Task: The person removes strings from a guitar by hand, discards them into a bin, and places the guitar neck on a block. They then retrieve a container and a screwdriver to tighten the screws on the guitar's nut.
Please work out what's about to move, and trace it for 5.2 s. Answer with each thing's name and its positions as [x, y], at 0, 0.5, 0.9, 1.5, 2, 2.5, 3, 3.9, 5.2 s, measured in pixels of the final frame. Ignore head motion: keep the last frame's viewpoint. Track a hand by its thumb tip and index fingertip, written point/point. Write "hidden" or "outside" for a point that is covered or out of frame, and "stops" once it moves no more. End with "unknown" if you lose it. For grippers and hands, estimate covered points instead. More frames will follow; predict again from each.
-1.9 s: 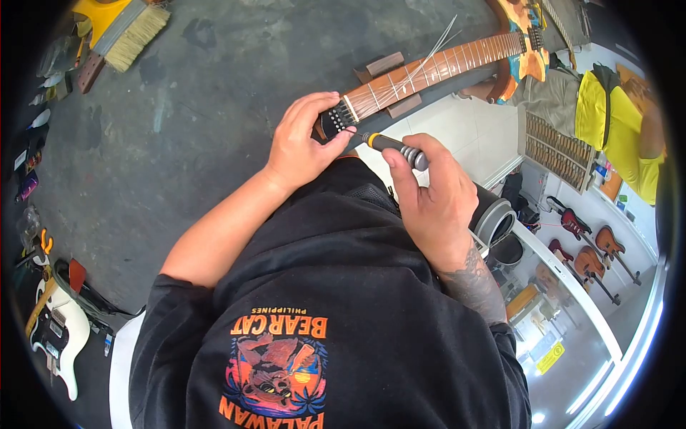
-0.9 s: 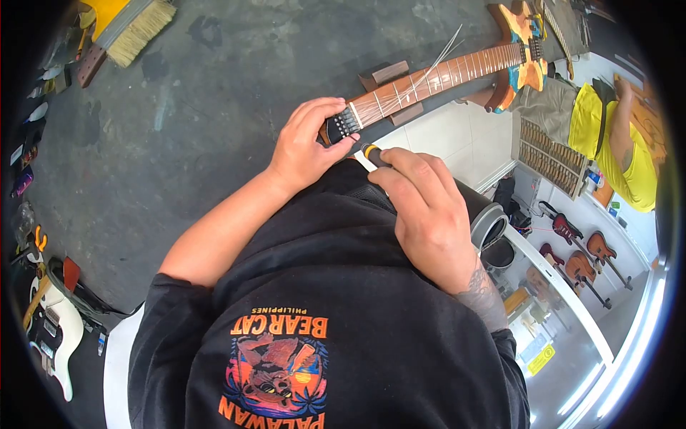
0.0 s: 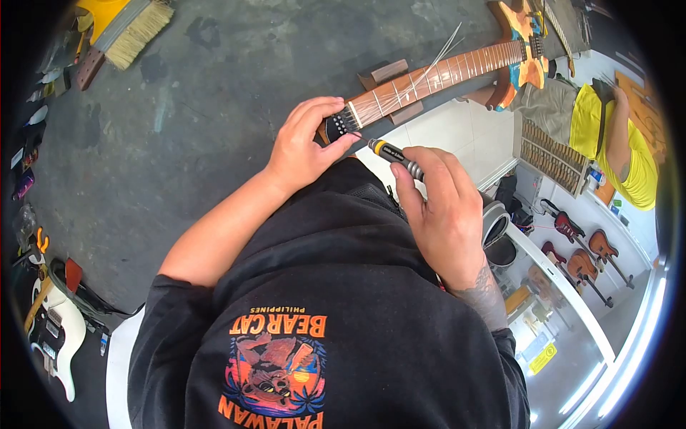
grey screwdriver with yellow ring: [392, 156] [380, 159] [375, 152] [388, 149] [387, 146] [375, 145] [384, 144] [382, 135] [373, 130]
right hand: [398, 172]/[410, 154] [379, 182]/[396, 159] [387, 177]/[386, 157] [413, 176]/[401, 154] [405, 168]/[398, 145] [389, 171]/[384, 144] [401, 183]/[387, 157] [401, 161]/[395, 131] [390, 161]/[379, 134]

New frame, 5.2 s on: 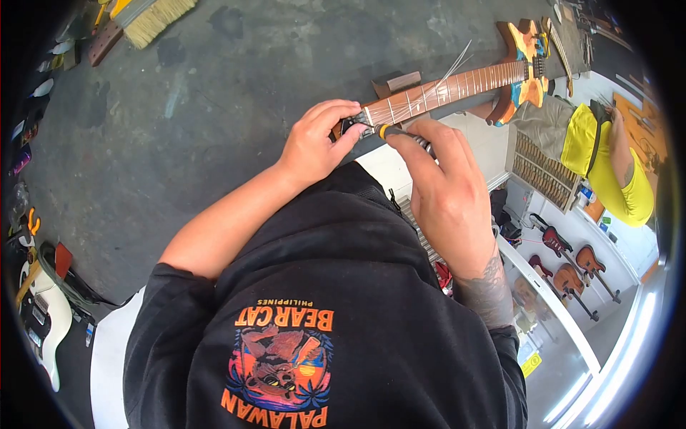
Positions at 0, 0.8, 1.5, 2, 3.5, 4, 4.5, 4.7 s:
grey screwdriver with yellow ring: [397, 136] [399, 137] [391, 130] [390, 130] [336, 167] [322, 192] [305, 180] [386, 165]
left hand: [358, 127]/[356, 110] [358, 126]/[356, 109] [356, 122]/[353, 109] [355, 122]/[353, 109] [339, 177]/[333, 165] [339, 188]/[330, 189] [330, 178]/[315, 171] [389, 178]/[384, 158]
right hand: [409, 166]/[402, 140] [412, 158]/[403, 132] [404, 148]/[397, 123] [395, 146]/[393, 125] [433, 130]/[436, 101] [431, 111]/[429, 110] [424, 119]/[423, 98] [423, 176]/[424, 133]

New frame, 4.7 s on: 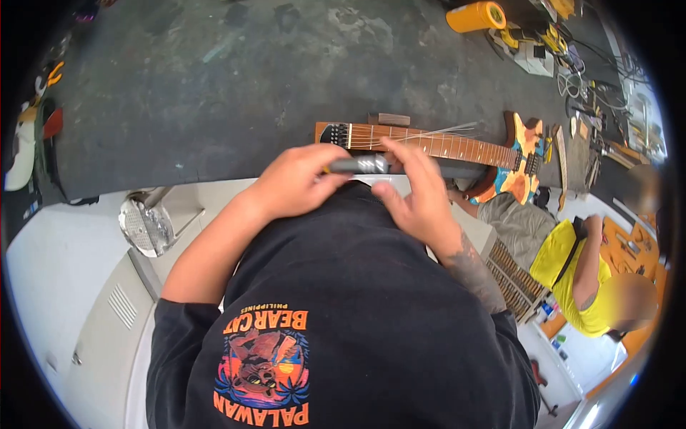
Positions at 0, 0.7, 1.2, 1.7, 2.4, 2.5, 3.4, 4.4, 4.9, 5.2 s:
grey screwdriver with yellow ring: [345, 166] [364, 170] [354, 170] [357, 167] [350, 153] [354, 153] [346, 151] [348, 145] [342, 142] [350, 137]
left hand: [344, 179]/[347, 160] [333, 158]/[342, 119] [335, 150]/[339, 119] [334, 150]/[339, 119] [334, 151]/[339, 119] [335, 151]/[340, 119] [335, 148]/[339, 121] stops
right hand: [373, 185]/[386, 145] [355, 172]/[375, 166] [343, 174]/[363, 165] [342, 173]/[366, 167] [350, 174]/[355, 155] [350, 169]/[359, 153] [342, 165]/[355, 166] [346, 159]/[354, 149] [340, 178]/[337, 162] [356, 165]/[351, 147]

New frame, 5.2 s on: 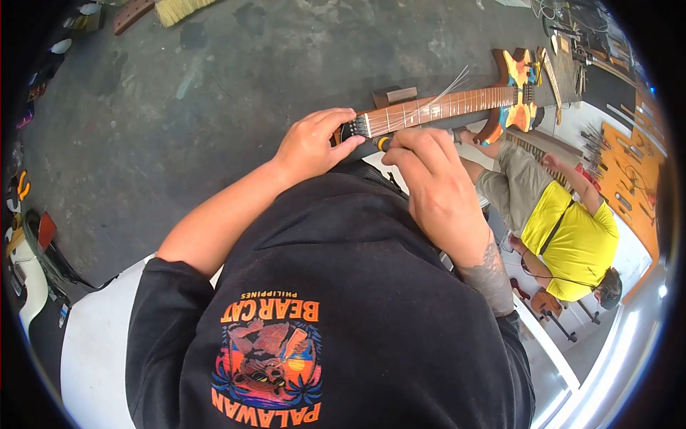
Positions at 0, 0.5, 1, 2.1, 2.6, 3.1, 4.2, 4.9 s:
grey screwdriver with yellow ring: [389, 146] [386, 142] [411, 147] [459, 171] [413, 134] [395, 147] [399, 136] [391, 137]
right hand: [402, 173]/[394, 157] [400, 166]/[392, 150] [426, 163]/[428, 147] [454, 181]/[465, 167] [404, 146]/[419, 124] [388, 161]/[400, 139] [396, 146]/[399, 127] [383, 149]/[400, 129]

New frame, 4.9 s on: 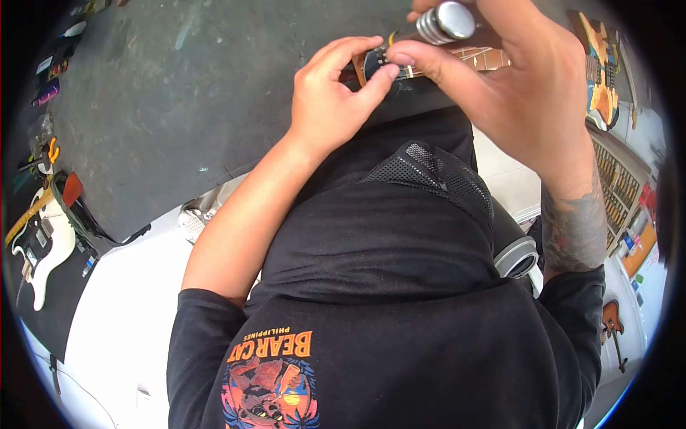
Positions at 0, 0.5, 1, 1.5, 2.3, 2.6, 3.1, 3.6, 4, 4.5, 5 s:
grey screwdriver with yellow ring: [418, 32] [427, 30] [436, 28] [429, 26] [419, 44] [428, 40] [333, 96] [333, 59] [335, 54] [310, 71] [277, 90]
left hand: [388, 68]/[376, 42] [389, 75]/[375, 45] [392, 69]/[378, 43] [387, 57]/[378, 43] [392, 69]/[377, 45] [395, 74]/[378, 41] [362, 94]/[350, 65] [363, 49]/[347, 41] [366, 49]/[356, 49] [337, 64]/[324, 59] [284, 86]/[272, 79]
right hand: [407, 60]/[431, 13] [422, 94]/[394, 76] [435, 53]/[442, 10] [426, 49]/[441, 4] [440, 72]/[380, 39] [441, 63]/[412, 2] [480, 69]/[479, 6] [489, 65]/[488, 61] [496, 71]/[491, 66] [486, 64]/[490, 56] [482, 68]/[484, 41]

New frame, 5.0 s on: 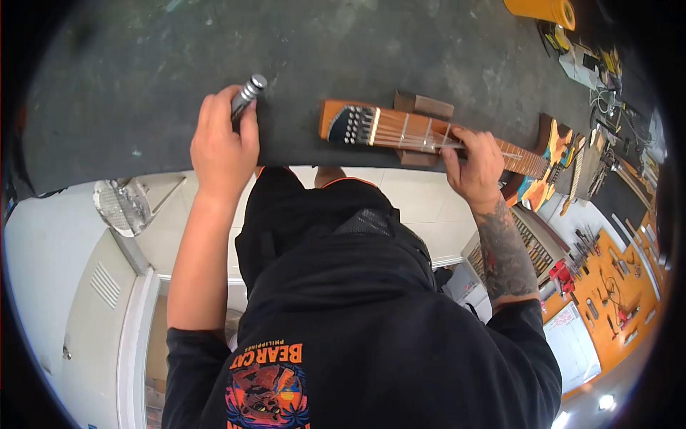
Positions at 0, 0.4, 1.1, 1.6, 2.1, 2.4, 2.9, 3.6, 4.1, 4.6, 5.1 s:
grey screwdriver with yellow ring: [240, 103] [261, 110] [261, 111] [254, 116] [384, 237] [438, 231] [438, 178] [414, 186] [402, 184] [404, 177] [369, 182]
left hand: [248, 101]/[240, 89] [256, 99]/[251, 92] [261, 105]/[253, 96] [256, 100]/[248, 93] [375, 241]/[389, 209] [363, 198]/[361, 131] [384, 153]/[333, 81] [399, 108]/[403, 102] stops
right hand: [437, 149]/[453, 128] [434, 162]/[461, 126] [442, 163]/[475, 129] [432, 158]/[457, 119] [394, 268]/[425, 206] [413, 253]/[451, 209] [450, 204]/[480, 155] [415, 214]/[455, 168] [398, 212]/[434, 163] [401, 201]/[436, 157] [361, 200]/[402, 175]

